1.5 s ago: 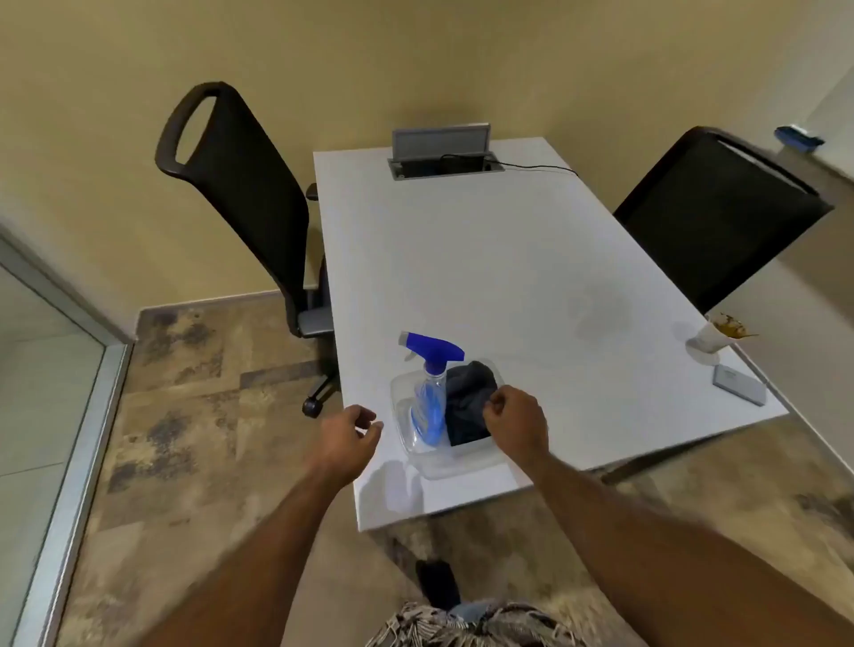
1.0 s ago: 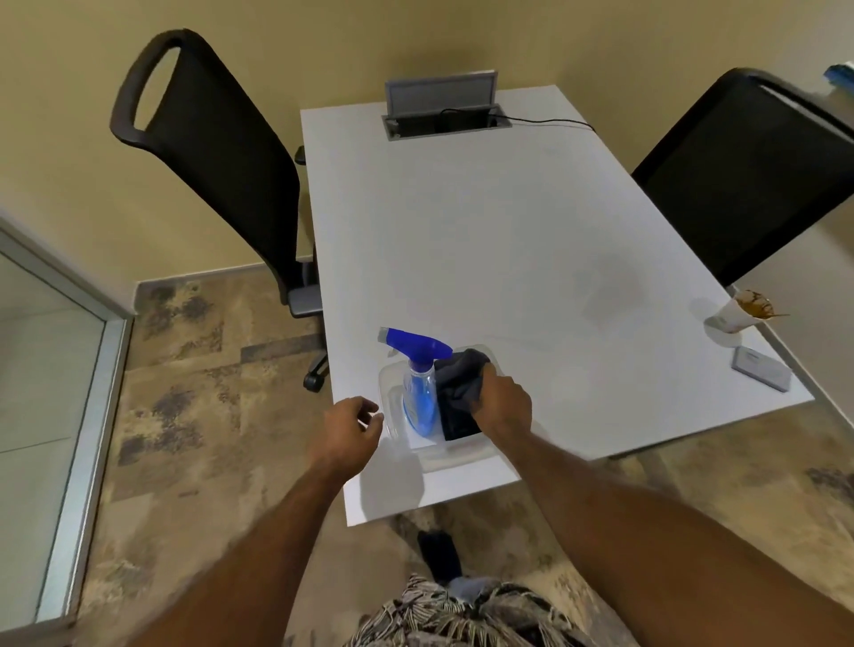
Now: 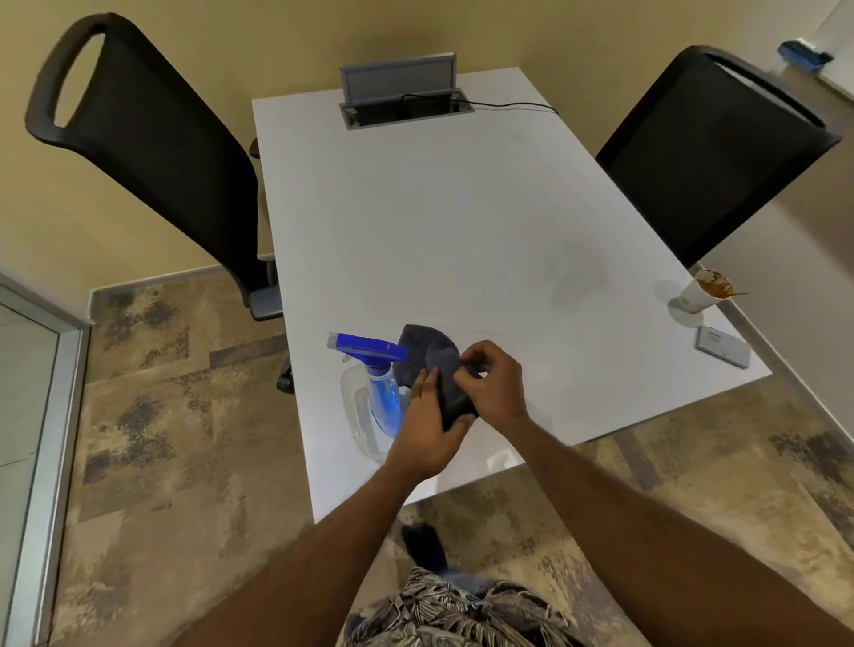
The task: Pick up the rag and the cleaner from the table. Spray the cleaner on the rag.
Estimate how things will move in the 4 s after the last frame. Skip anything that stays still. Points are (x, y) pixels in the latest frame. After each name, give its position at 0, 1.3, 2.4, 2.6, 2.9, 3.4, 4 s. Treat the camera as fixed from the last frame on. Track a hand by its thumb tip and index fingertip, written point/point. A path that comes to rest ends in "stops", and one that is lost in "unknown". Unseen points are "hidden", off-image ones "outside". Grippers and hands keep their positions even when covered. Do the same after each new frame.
dark grey rag: (435, 370) (372, 501) (139, 572) (145, 557) (138, 557) (162, 546) (187, 500)
blue cleaner spray bottle: (382, 387) (382, 387) (382, 387) (382, 387) (382, 387) (382, 387) (364, 398)
left hand: (471, 409)/(439, 365) (339, 415)/(357, 428) (22, 536)/(152, 485) (46, 558)/(101, 531) (56, 589)/(62, 582) (123, 537)/(163, 509) (83, 487)/(146, 455)
right hand: (459, 370)/(463, 361) (378, 576)/(390, 424) (165, 506)/(160, 507) (212, 457)/(216, 446) (222, 450)/(230, 447) (374, 433)/(405, 416) (362, 362)/(369, 352)

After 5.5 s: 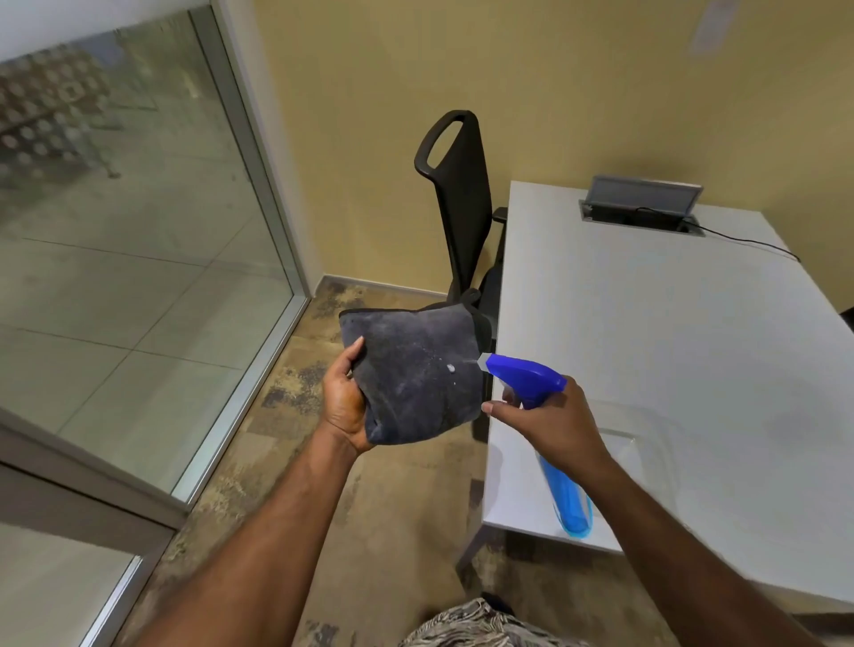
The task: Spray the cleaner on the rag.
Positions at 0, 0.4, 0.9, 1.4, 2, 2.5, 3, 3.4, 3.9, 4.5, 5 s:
dark grey rag: (415, 372) (410, 370) (409, 366) (425, 366) (443, 385) (439, 395) (431, 401) (418, 405) (391, 407) (323, 423) (187, 425)
blue cleaner spray bottle: (554, 446) (557, 455) (571, 456) (590, 423) (626, 396) (615, 400) (551, 404) (540, 415) (539, 416) (531, 420) (531, 420)
left hand: (371, 337)/(398, 339) (364, 334)/(393, 336) (360, 330)/(392, 330) (374, 332)/(405, 331) (390, 349)/(423, 349) (383, 362)/(418, 359) (377, 366)/(409, 365) (365, 371)/(397, 368) (335, 374)/(372, 371) (266, 398)/(298, 394) (123, 426)/(161, 414)
right hand: (487, 403)/(508, 398) (492, 411)/(516, 401) (511, 405)/(530, 386) (553, 386)/(565, 374) (618, 369)/(617, 354) (605, 369)/(608, 353) (541, 373)/(547, 364) (529, 391)/(541, 378) (516, 409)/(548, 387) (410, 457)/(373, 468) (220, 400)/(220, 396)

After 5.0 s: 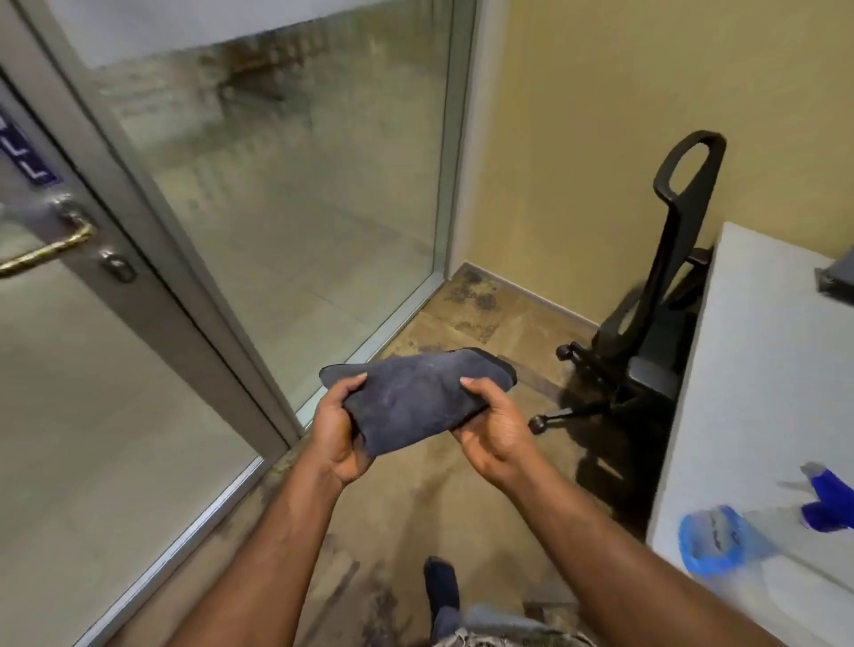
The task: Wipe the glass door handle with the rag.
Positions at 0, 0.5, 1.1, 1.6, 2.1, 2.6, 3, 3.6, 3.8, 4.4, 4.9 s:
dark grey rag: (416, 396) (288, 318) (47, 176) outside outside outside outside outside (14, 106) (34, 116) (56, 135)
left hand: (365, 377)/(399, 379) (251, 322)/(270, 314) outside/(18, 200) outside outside outside outside outside outside stops
right hand: (454, 386)/(444, 378) (316, 268)/(294, 282) (28, 99)/(60, 96) outside outside outside outside outside (37, 140)/outside (53, 145)/(12, 111) (63, 164)/(33, 127)

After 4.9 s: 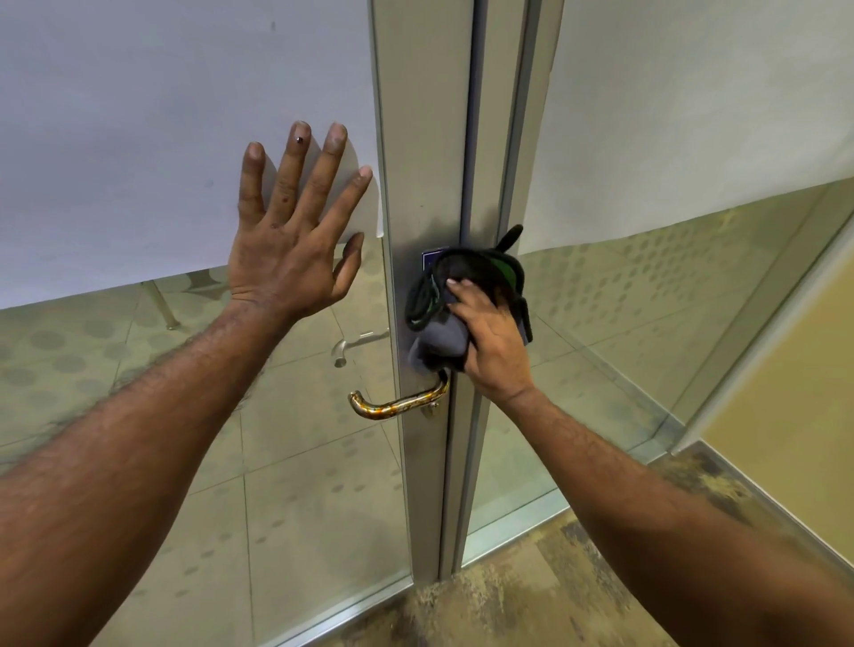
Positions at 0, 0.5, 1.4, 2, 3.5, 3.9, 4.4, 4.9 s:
dark grey rag: (463, 306) (470, 303) (444, 315) (451, 328) (481, 320) (430, 312) (446, 317) (453, 347)
right hand: (455, 328)/(452, 297) (459, 317)/(465, 286) (432, 351)/(430, 306) (445, 357)/(437, 322) (486, 321)/(506, 298) (416, 319)/(428, 273) (452, 313)/(463, 271) (477, 340)/(480, 305)

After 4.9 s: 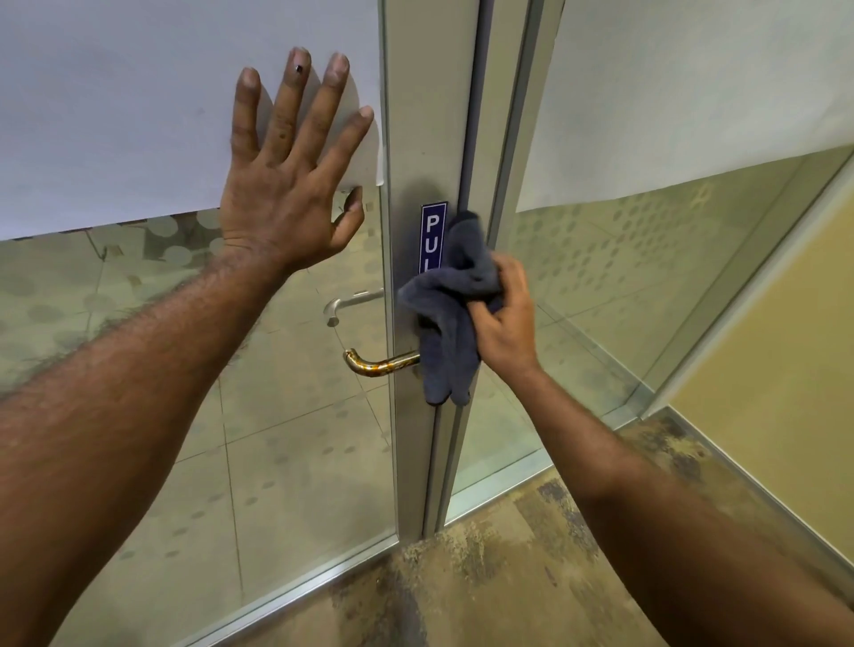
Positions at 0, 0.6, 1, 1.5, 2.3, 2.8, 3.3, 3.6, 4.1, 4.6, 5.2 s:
dark grey rag: (451, 304) (497, 389) (438, 374) (443, 380) (422, 382) (410, 389) (391, 403) (426, 395) (457, 389) (493, 382) (483, 369)
left hand: (361, 186)/(361, 91) (349, 255)/(358, 182) (347, 256)/(354, 186) (351, 255)/(358, 187) (347, 253)/(357, 186) (347, 252)/(357, 185) (346, 251)/(356, 187) (348, 251)/(357, 186) (349, 252)/(357, 186) (347, 252)/(354, 187) (364, 226)/(362, 178)
right hand: (474, 297)/(479, 261) (520, 351)/(499, 348) (452, 334)/(458, 315) (451, 349)/(449, 320) (410, 363)/(412, 335) (420, 348)/(424, 325) (440, 353)/(408, 355) (460, 349)/(429, 345) (471, 342)/(469, 321) (479, 342)/(463, 328) (463, 334)/(441, 312)

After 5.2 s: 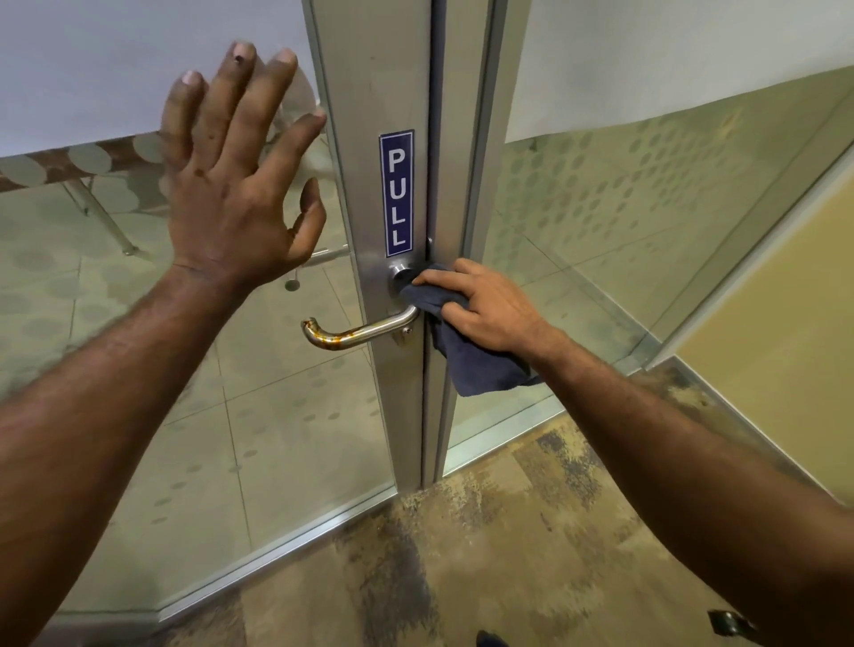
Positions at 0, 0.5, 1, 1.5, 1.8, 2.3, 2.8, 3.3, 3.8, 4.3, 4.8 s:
dark grey rag: (467, 337) (431, 317) (450, 375) (392, 339) (417, 348) (381, 379) (393, 325) (379, 354) (386, 380) (372, 412) (346, 346)
left hand: (303, 166)/(294, 97) (306, 175)/(307, 106) (305, 176)/(306, 112) (308, 177)/(309, 113) (308, 175)/(311, 110) (303, 189)/(306, 112) (247, 190)/(251, 106) (246, 189)/(256, 115) (248, 188)/(258, 113) (248, 190)/(257, 114) (242, 186)/(255, 117)
right hand: (443, 298)/(418, 271) (419, 291)/(416, 252) (462, 330)/(462, 302) (384, 345)/(380, 306) (425, 324)/(432, 283) (387, 388)/(376, 342) (373, 319)/(381, 278) (426, 313)/(420, 296) (441, 330)/(411, 319) (406, 361)/(400, 346) (289, 357)/(300, 312)

